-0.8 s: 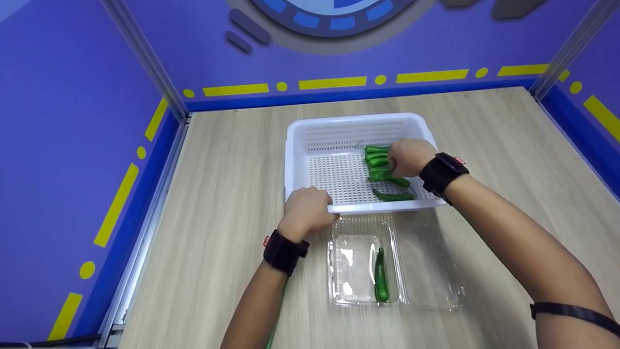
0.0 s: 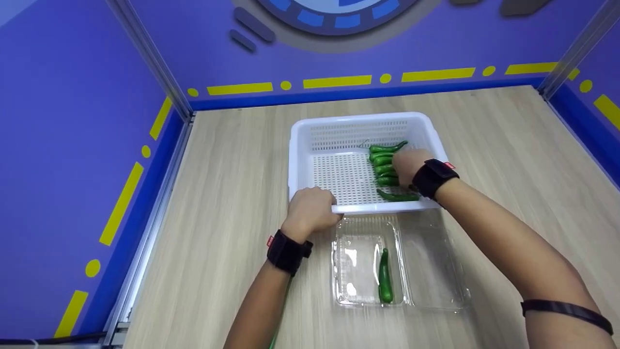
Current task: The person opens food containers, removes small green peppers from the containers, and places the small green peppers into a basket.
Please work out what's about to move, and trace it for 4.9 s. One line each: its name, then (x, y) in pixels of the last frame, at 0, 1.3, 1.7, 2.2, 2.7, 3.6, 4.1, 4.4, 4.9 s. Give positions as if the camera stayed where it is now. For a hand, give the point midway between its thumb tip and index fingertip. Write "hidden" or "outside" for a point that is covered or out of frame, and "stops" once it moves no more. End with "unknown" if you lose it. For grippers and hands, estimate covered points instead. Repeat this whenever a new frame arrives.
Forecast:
right hand: (409, 181) (408, 167) (401, 157) (396, 166) (395, 182) (382, 231) (373, 248) (371, 262) (378, 269)

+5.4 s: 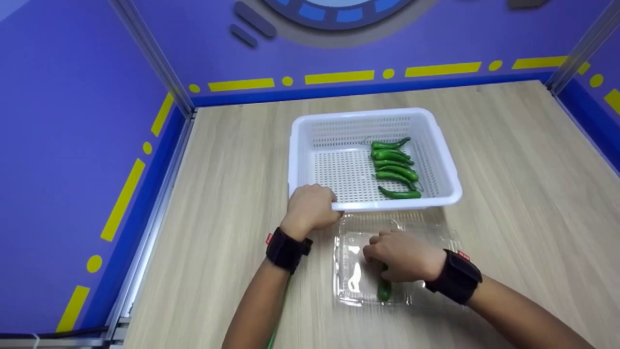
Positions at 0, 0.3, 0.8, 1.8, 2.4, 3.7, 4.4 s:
small green pepper: (384, 277) (375, 274) (376, 274) (375, 269) (381, 255) (386, 177) (391, 175)
right hand: (382, 269) (375, 267) (383, 270) (382, 269) (389, 257) (393, 185) (402, 180)

